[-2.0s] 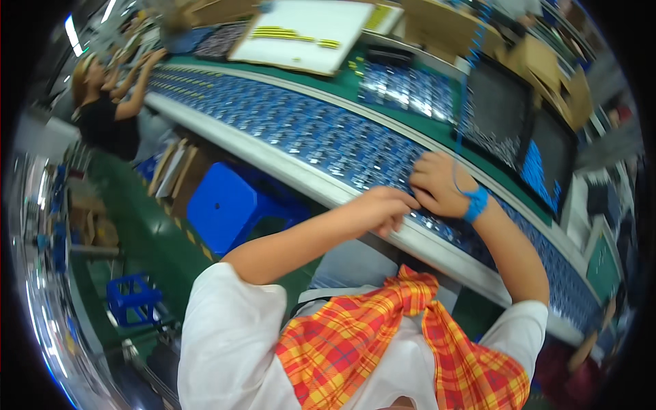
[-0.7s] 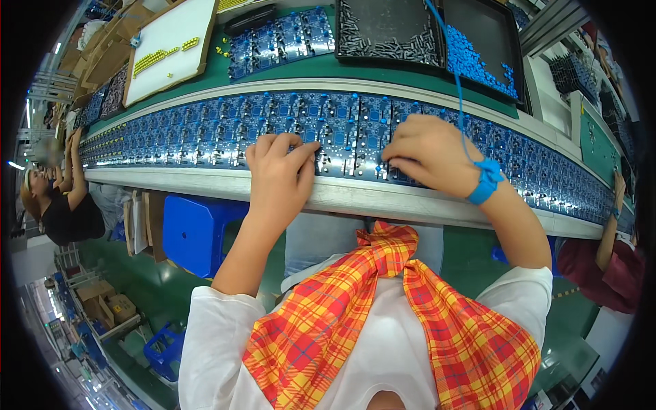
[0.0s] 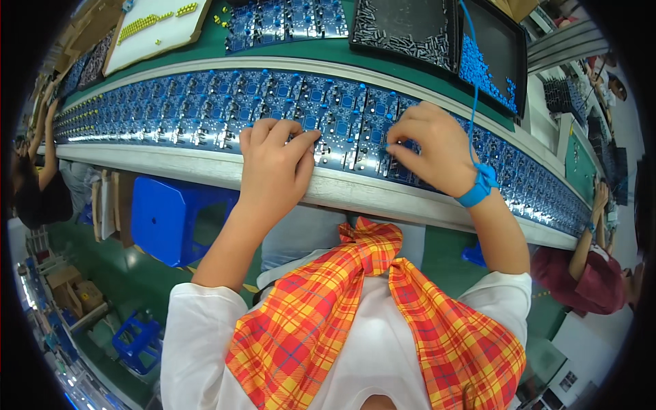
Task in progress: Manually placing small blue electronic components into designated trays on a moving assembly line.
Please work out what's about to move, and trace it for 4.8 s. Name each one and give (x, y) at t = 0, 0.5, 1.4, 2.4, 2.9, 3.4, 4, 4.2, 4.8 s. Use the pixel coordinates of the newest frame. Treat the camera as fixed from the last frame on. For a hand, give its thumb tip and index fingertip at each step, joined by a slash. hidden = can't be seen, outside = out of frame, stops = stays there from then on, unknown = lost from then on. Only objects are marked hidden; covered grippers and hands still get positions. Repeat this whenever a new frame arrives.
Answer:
left hand: (305, 149)/(315, 135) (310, 151)/(317, 138) (284, 159)/(287, 129) (313, 152)/(318, 128) (309, 161)/(312, 138) (308, 161)/(309, 137) (305, 159)/(310, 152) (308, 159)/(312, 153) (319, 154)/(318, 155)
right hand: (397, 154)/(396, 149) (399, 148)/(399, 144) (362, 119)/(365, 120) (319, 127)/(325, 127) (314, 122)/(325, 123) (308, 120)/(323, 112) (306, 120)/(320, 114) (309, 120)/(323, 118) (313, 117)/(328, 120)

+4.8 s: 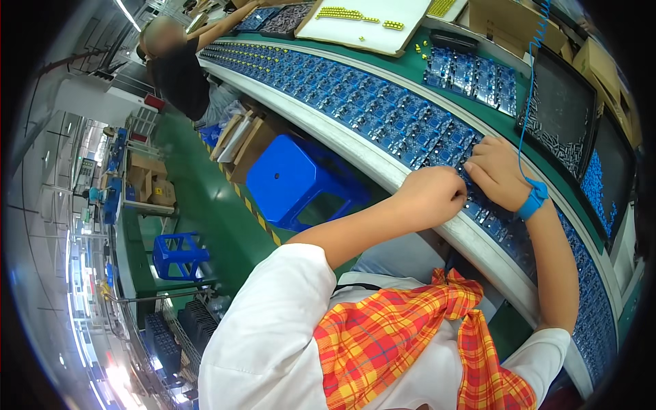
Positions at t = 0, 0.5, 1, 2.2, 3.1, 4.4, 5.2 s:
blue circuit board panel: (461, 169) (461, 169) (461, 169) (461, 169) (461, 169) (500, 194) (482, 130)
left hand: (460, 198)/(458, 199) (461, 194)/(457, 197) (464, 208)/(452, 204) (475, 206)/(452, 201) (458, 196)/(435, 195) (448, 185)/(422, 181) (428, 134)/(402, 134)
right hand: (471, 167)/(477, 175) (470, 165)/(477, 173) (472, 166)/(480, 173) (466, 169)/(475, 171) (561, 182)/(554, 177) (543, 245)/(533, 235) (559, 177)/(543, 173)

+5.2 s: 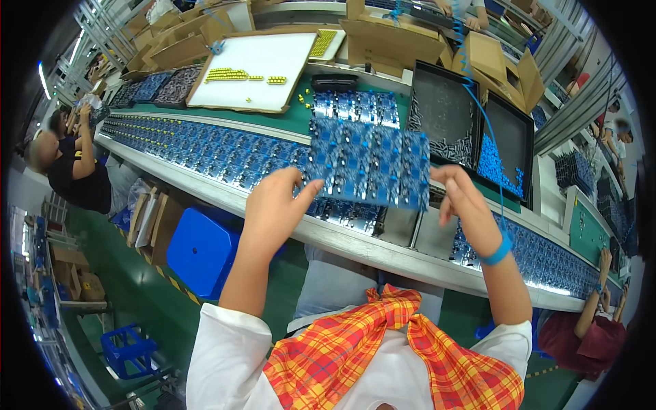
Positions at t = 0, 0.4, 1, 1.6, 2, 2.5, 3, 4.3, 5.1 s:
blue circuit board panel: (369, 164) (355, 114) (350, 113) stops
left hand: (322, 182)/(298, 189) (316, 129)/(298, 141) (316, 129)/(299, 137) (304, 132)/(287, 142) (288, 198)/(284, 195) (286, 209)/(285, 204) (286, 212)/(285, 207) (284, 213)/(283, 208) (261, 207)/(265, 206)
right hand: (450, 179)/(435, 179) (400, 104)/(395, 114) (374, 97)/(386, 109) (406, 76)/(403, 86) (357, 92)/(355, 93) (336, 87)/(329, 88) (339, 88)/(336, 85) (362, 68)/(356, 67) (382, 93)/(384, 91)

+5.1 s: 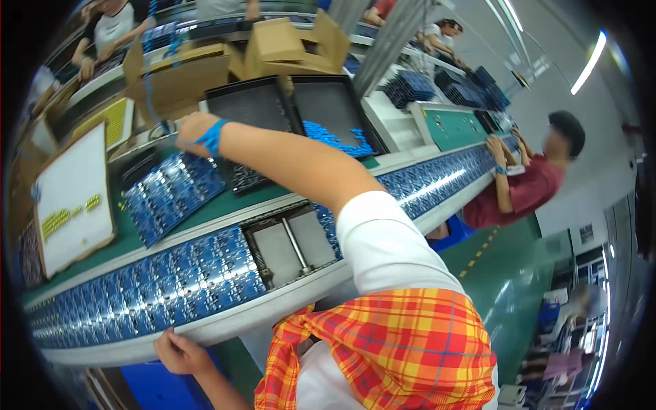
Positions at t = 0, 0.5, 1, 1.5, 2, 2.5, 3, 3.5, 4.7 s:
blue circuit board panel: (330, 223) (330, 223) (330, 223) (330, 223) (330, 223) (330, 223) (319, 218) (296, 234) (356, 232)
blue circuit board panel: (410, 189) (410, 189) (410, 189) (410, 189) (410, 189) (410, 189) (400, 191) (382, 201) (399, 201)
blue circuit board panel: (463, 167) (463, 167) (463, 167) (463, 167) (463, 167) (463, 167) (458, 169) (443, 174) (441, 176)
left hand: (169, 333)/(170, 329) (168, 335)/(167, 331) (174, 329)/(176, 326) (174, 328)/(176, 325) (174, 329)/(175, 327) (157, 328)/(156, 325) (151, 321)/(147, 317) stops
right hand: (191, 144)/(192, 141) (185, 151)/(187, 147) (199, 136)/(197, 137) (201, 138)/(200, 135) (197, 139)/(197, 138) (312, 162)/(310, 148) (459, 193)/(469, 185) (454, 187)/(458, 178) (450, 185)/(451, 180)

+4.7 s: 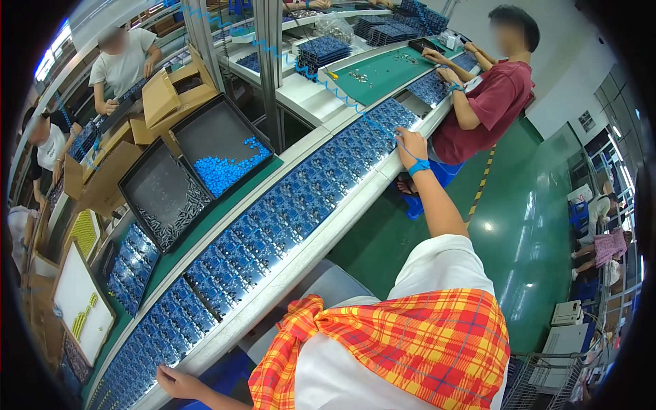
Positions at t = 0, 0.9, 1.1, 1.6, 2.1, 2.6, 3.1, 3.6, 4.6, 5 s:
blue circuit board panel: (234, 266) (288, 222) stops
blue circuit board panel: (304, 198) (344, 163) stops
blue circuit board panel: (374, 135) (372, 136) (372, 136) (375, 135) (386, 130) (392, 123) stops
small blue component: hidden hidden hidden hidden hidden hidden hidden (235, 166) (263, 197) (261, 204)
small black capacitors: hidden hidden hidden hidden hidden hidden hidden (203, 186) (253, 221) (256, 220)
left hand: (160, 366)/(158, 364) (161, 367)/(159, 365) (162, 367)/(159, 365) (163, 368)/(161, 366) (167, 374)/(165, 372) (169, 371)/(168, 369) (192, 209)/(188, 203) (198, 189)/(195, 187) (250, 226)/(249, 219) (254, 224)/(252, 216)
right hand: (396, 137)/(396, 131) (398, 137)/(396, 131) (397, 137)/(396, 131) (400, 137)/(399, 132) (407, 136)/(403, 129) (407, 139)/(403, 129) (230, 173)/(226, 164) (233, 165)/(235, 163) (268, 194)/(267, 195) (268, 199)/(265, 197)

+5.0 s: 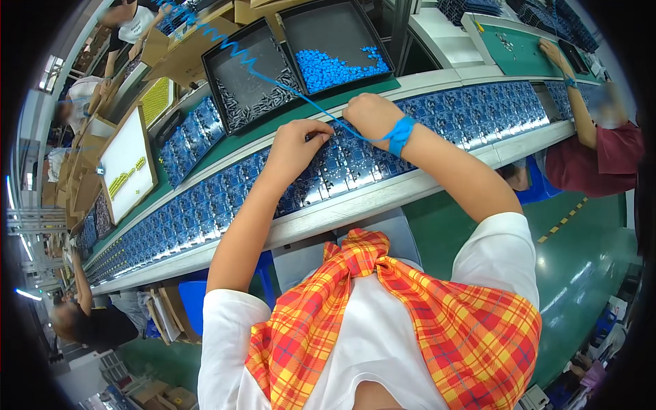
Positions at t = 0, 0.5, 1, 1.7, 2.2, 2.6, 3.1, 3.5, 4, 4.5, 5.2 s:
small blue component: hidden hidden (331, 61) (358, 135) hidden hidden hidden hidden hidden hidden hidden
small blue component: hidden hidden hidden hidden hidden hidden (320, 59) (318, 60) (320, 61) (331, 67) (365, 157)
small black capacitors: hidden hidden hidden (273, 88) (308, 126) (332, 142) (339, 149) (345, 158) (347, 158) (348, 160) hidden
left hand: (327, 138)/(330, 129) (337, 138)/(341, 135) (333, 134)/(342, 128) (272, 90)/(272, 85) (305, 129)/(308, 126) (326, 145)/(328, 141) (332, 153)/(335, 148) (338, 158)/(344, 154) (344, 157)/(346, 155) (340, 160)/(347, 158) (277, 91)/(275, 86)
right hand: (354, 118)/(352, 115) (318, 73)/(322, 72) (331, 60)/(333, 57) (364, 133)/(362, 131) (358, 136)/(357, 129) (317, 69)/(319, 65) (318, 60)/(318, 57) (318, 59)/(320, 57) (318, 59)/(319, 56) (334, 68)/(332, 66) (375, 157)/(369, 153)

